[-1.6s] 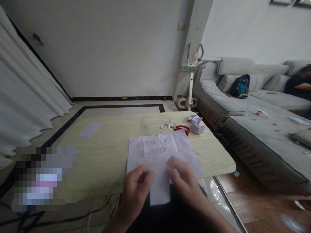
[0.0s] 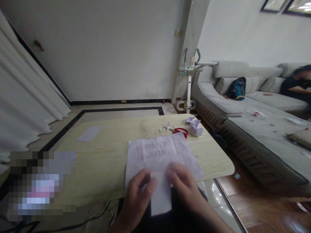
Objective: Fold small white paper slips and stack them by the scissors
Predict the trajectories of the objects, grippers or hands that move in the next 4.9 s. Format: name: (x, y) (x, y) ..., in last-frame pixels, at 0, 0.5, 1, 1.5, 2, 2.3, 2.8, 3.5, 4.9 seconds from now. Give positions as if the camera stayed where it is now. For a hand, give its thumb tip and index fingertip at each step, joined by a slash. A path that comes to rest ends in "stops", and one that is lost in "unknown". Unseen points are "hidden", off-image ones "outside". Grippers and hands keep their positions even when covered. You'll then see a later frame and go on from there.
small white paper slip: (160, 191) (158, 191) (154, 189) (152, 186) (158, 179) (159, 172) (158, 170) (158, 171) (156, 181)
left hand: (154, 176)/(156, 180) (156, 176)/(157, 185) (154, 174)/(154, 182) (153, 171)/(153, 180) (157, 175)/(156, 178) (154, 172)/(153, 180) (151, 171)/(150, 162) (151, 170)/(148, 162) (154, 171)/(154, 172)
right hand: (168, 172)/(174, 185) (166, 174)/(166, 183) (163, 175)/(163, 184) (162, 176)/(162, 185) (166, 169)/(170, 179) (166, 166)/(170, 176) (163, 171)/(165, 177) (160, 170)/(163, 177) (162, 171)/(162, 178)

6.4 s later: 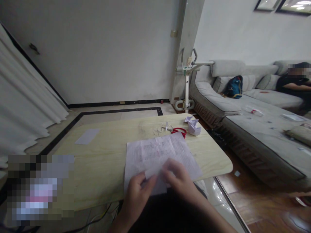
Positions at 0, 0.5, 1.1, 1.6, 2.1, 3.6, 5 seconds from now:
small white paper slip: (157, 179) (154, 181) (147, 176) (151, 180) (155, 178) (157, 178) (156, 184)
left hand: (157, 173)/(159, 178) (157, 174)/(160, 173) (149, 168)/(149, 167) (153, 171)/(154, 170) (157, 174)/(158, 181) (153, 175)/(156, 178) (154, 177)/(155, 185)
right hand: (162, 171)/(165, 177) (165, 165)/(168, 178) (167, 164)/(163, 158) (161, 181)/(155, 180) (164, 175)/(163, 180) (161, 174)/(162, 175) (161, 178)/(159, 184)

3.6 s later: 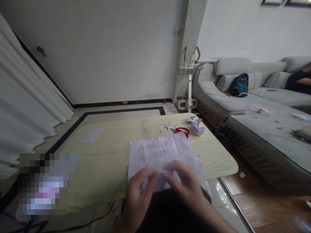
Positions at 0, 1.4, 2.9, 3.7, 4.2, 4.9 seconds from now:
small white paper slip: (159, 177) (159, 183) (158, 180) (159, 184) (156, 189) (160, 182)
left hand: (156, 173)/(159, 177) (156, 176)/(157, 184) (155, 175)/(158, 181) (155, 175)/(156, 181) (155, 179)/(157, 189) (157, 176)/(159, 184)
right hand: (164, 173)/(164, 174) (163, 177)/(162, 183) (163, 175)/(164, 181) (165, 177)/(166, 185) (162, 180)/(162, 184) (166, 173)/(167, 179)

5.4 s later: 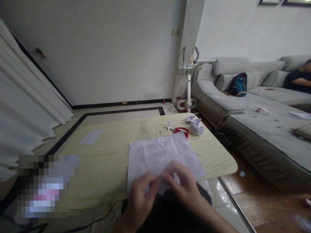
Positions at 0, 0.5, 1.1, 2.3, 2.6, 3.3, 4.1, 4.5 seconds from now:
small white paper slip: (161, 184) (157, 193) (157, 190) (154, 180) (154, 179) (153, 179) (153, 178) (157, 175)
left hand: (159, 178)/(161, 186) (153, 182)/(153, 183) (155, 177)/(153, 190) (152, 170)/(156, 173) (151, 170)/(155, 173) (150, 170)/(154, 173) (149, 170)/(153, 172) (153, 172)/(152, 175)
right hand: (163, 174)/(166, 181) (163, 180)/(167, 189) (161, 180)/(165, 191) (159, 178)/(162, 187) (158, 179)/(162, 188) (158, 181)/(161, 188) (158, 181)/(159, 186) (162, 175)/(161, 182)

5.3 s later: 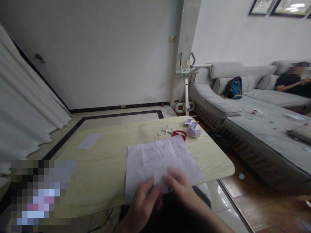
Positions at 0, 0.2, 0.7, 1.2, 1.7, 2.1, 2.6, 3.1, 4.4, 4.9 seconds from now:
small white paper slip: (161, 184) (162, 185) (162, 189) (161, 191) (159, 183) (155, 179) (155, 180) (157, 179) (159, 182) (158, 178)
left hand: (160, 183)/(160, 198) (162, 184)/(160, 197) (157, 184)/(158, 188) (156, 182)/(157, 183) (154, 178)/(155, 185) (151, 174)/(151, 178) (149, 176)/(151, 179) (154, 177)/(152, 186) (158, 181)/(155, 192) (154, 175)/(152, 187)
right hand: (163, 174)/(172, 185) (164, 174)/(174, 186) (164, 175)/(173, 188) (163, 176)/(171, 189) (162, 173)/(166, 182) (160, 177)/(167, 183) (160, 177)/(167, 187) (162, 174)/(165, 184) (160, 183)/(165, 193) (159, 177)/(164, 186)

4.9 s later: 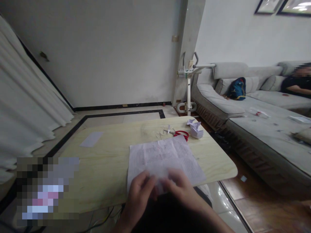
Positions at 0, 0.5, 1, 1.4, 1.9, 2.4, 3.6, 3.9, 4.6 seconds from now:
left hand: (156, 175)/(153, 186) (157, 176)/(153, 188) (154, 175)/(154, 189) (155, 174)/(152, 183) (157, 177)/(157, 188) (163, 180)/(163, 186) (155, 175)/(156, 182) (155, 175)/(157, 180) (154, 176)/(155, 166)
right hand: (161, 177)/(166, 185) (161, 172)/(169, 182) (160, 172)/(168, 184) (161, 172)/(167, 185) (164, 171)/(168, 181) (163, 172)/(167, 181) (162, 172)/(164, 177) (162, 172)/(162, 176) (162, 169)/(165, 177)

